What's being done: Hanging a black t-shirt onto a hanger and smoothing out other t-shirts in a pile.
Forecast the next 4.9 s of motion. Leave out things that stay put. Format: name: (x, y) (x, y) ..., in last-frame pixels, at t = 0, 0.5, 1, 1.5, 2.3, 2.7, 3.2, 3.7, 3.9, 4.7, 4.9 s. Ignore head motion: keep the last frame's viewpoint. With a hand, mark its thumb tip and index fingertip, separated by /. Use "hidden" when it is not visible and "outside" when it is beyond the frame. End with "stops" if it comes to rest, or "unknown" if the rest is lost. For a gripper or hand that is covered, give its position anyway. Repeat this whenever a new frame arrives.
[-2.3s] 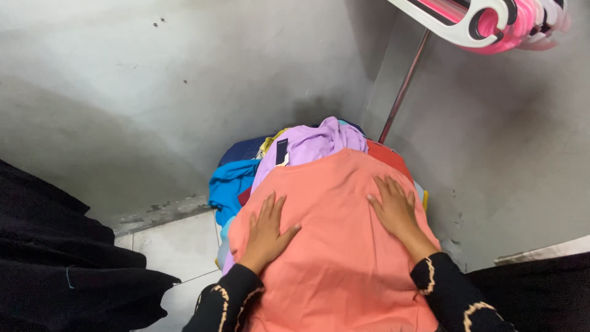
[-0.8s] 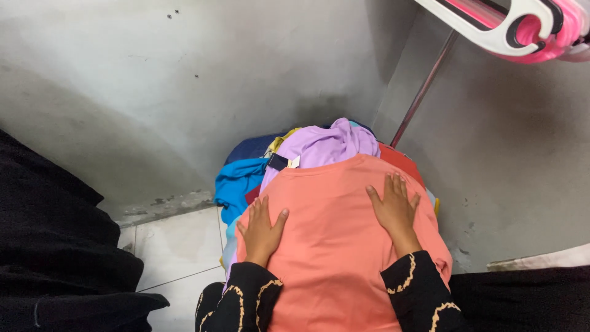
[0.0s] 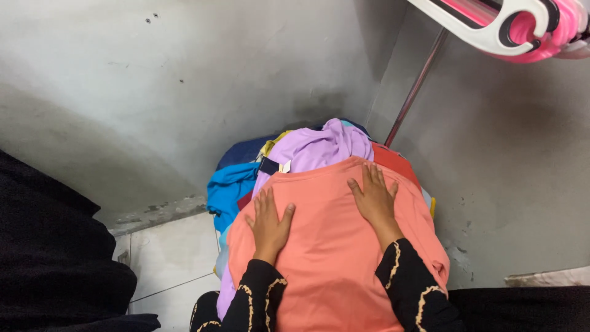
left hand: (294, 205)/(271, 188) (316, 231)/(312, 203) (292, 252)/(263, 221) (330, 245)/(304, 207) (334, 224)/(311, 193) (284, 207)/(266, 192) (279, 209)/(261, 197) (303, 227)/(284, 203) (332, 227)/(311, 196) (317, 247)/(291, 211) (320, 223)/(301, 194)
right hand: (348, 179)/(364, 167) (314, 218)/(316, 193) (360, 223)/(380, 201) (308, 230)/(314, 202) (313, 217)/(315, 192) (343, 183)/(361, 169) (344, 187)/(363, 174) (355, 203)/(371, 183) (315, 211)/(322, 186) (321, 231)/(338, 200) (310, 212)/(321, 182)

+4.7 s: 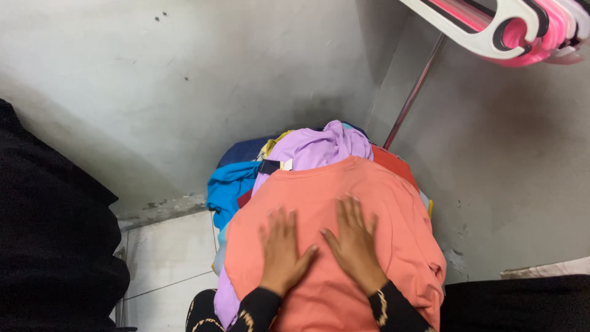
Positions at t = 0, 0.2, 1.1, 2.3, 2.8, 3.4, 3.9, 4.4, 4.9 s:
salmon-pink t-shirt: (330, 243) (330, 243) (330, 243) (335, 248) (317, 266) (320, 276) (312, 265) (321, 234) (322, 241)
left hand: (318, 247)/(292, 211) (321, 224)/(303, 194) (322, 213)/(299, 190) (291, 212)/(273, 198) (304, 214)/(302, 201) (295, 240)/(320, 227) (235, 220)/(250, 203) (242, 166)/(232, 146) (283, 309)/(309, 260)
right hand: (322, 232)/(339, 201) (311, 212)/(323, 182) (326, 206)/(334, 184) (382, 185)/(390, 179) (312, 235)/(305, 238) (324, 206)/(310, 203) (402, 230)/(384, 215) (424, 162)/(434, 137) (379, 224)/(384, 222)

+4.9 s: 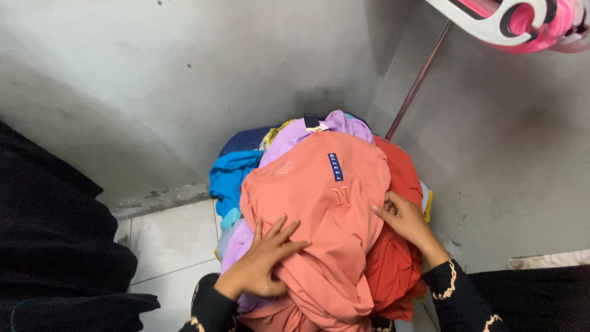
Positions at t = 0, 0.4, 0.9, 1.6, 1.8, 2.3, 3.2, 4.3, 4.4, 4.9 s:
salmon-pink t-shirt: (321, 226) (323, 224) (336, 245) (324, 237) (327, 239) stops
left hand: (282, 290)/(308, 243) (276, 262)/(275, 261) (261, 253)/(267, 257) (227, 185)/(222, 181) (245, 185)/(239, 175) (324, 249)/(302, 204) (330, 242)/(311, 197) (332, 259)/(314, 206) (330, 260)/(312, 209) (314, 260)/(310, 241)
right hand: (377, 211)/(382, 208) (409, 179)/(410, 177) (421, 243)/(441, 233) (399, 161)/(396, 160) (381, 174)/(375, 170) (318, 227)/(337, 188) (316, 217)/(321, 187) (310, 232)/(324, 195) (310, 234)/(324, 197) (294, 214)/(289, 187)

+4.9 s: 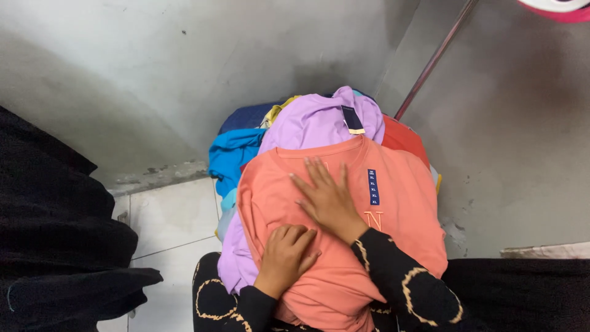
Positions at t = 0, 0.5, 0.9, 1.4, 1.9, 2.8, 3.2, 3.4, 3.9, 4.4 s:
left hand: (318, 251)/(314, 230) (317, 256)/(308, 229) (295, 245)/(261, 198) (325, 207)/(294, 168) (327, 200)/(299, 168) (325, 201)/(299, 168) (324, 201)/(298, 168) (324, 202)/(298, 168) (333, 216)/(311, 170) (329, 203)/(314, 164)
right hand: (297, 201)/(292, 173) (284, 192)/(287, 161) (290, 224)/(293, 187) (338, 151)/(342, 135) (388, 151)/(394, 151) (365, 167)/(373, 153) (354, 185)/(372, 162) (341, 195)/(364, 169) (336, 192)/(353, 162) (327, 185)/(330, 160)

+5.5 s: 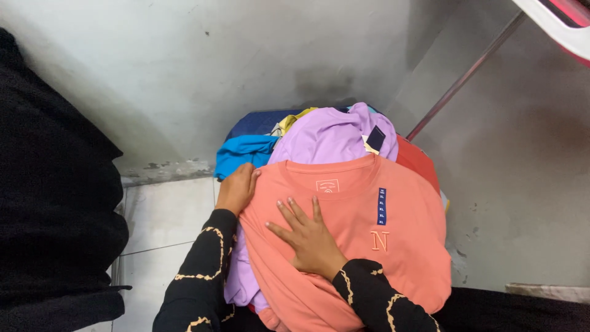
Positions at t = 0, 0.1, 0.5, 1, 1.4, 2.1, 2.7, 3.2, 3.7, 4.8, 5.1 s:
left hand: (257, 172)/(251, 175) (258, 173)/(253, 175) (297, 190)/(290, 169) (325, 219)/(308, 182) (330, 224)/(307, 183) (298, 209)/(268, 184) (360, 237)/(346, 191) (368, 246)/(353, 196) (369, 247)/(354, 197) (370, 252)/(353, 196) (341, 234)/(320, 184)
right hand: (283, 252)/(268, 222) (285, 250)/(267, 223) (299, 225)/(311, 200) (317, 221)/(322, 189) (339, 219)/(369, 189) (381, 206)/(399, 189) (362, 183)/(375, 164) (367, 218)/(383, 195) (363, 233)/(383, 196) (373, 227)/(383, 196) (371, 227)/(388, 191)

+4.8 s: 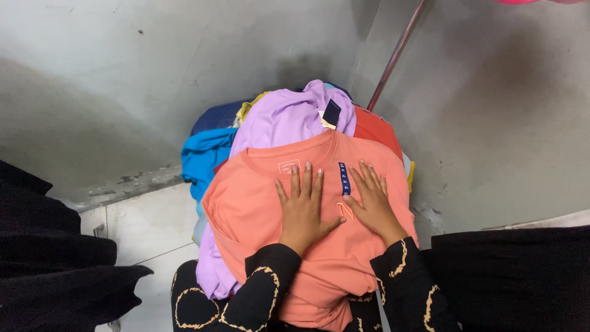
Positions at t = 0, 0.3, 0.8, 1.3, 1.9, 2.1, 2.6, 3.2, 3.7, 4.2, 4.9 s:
left hand: (343, 221)/(319, 171) (313, 209)/(286, 165) (310, 211)/(285, 167) (299, 199)/(269, 165) (312, 191)/(282, 160) (312, 193)/(285, 162) (312, 206)/(284, 168) (307, 234)/(280, 195) (302, 232)/(261, 193) (311, 192)/(285, 157) (265, 188)/(244, 163)
right hand: (344, 198)/(350, 168) (343, 199)/(355, 163) (322, 170)/(336, 142) (303, 171)/(322, 141) (294, 173)/(309, 145) (287, 178)/(292, 155) (288, 187)/(296, 158) (296, 225)/(312, 186) (316, 217)/(333, 183) (307, 168)/(324, 139) (338, 161)/(349, 139)

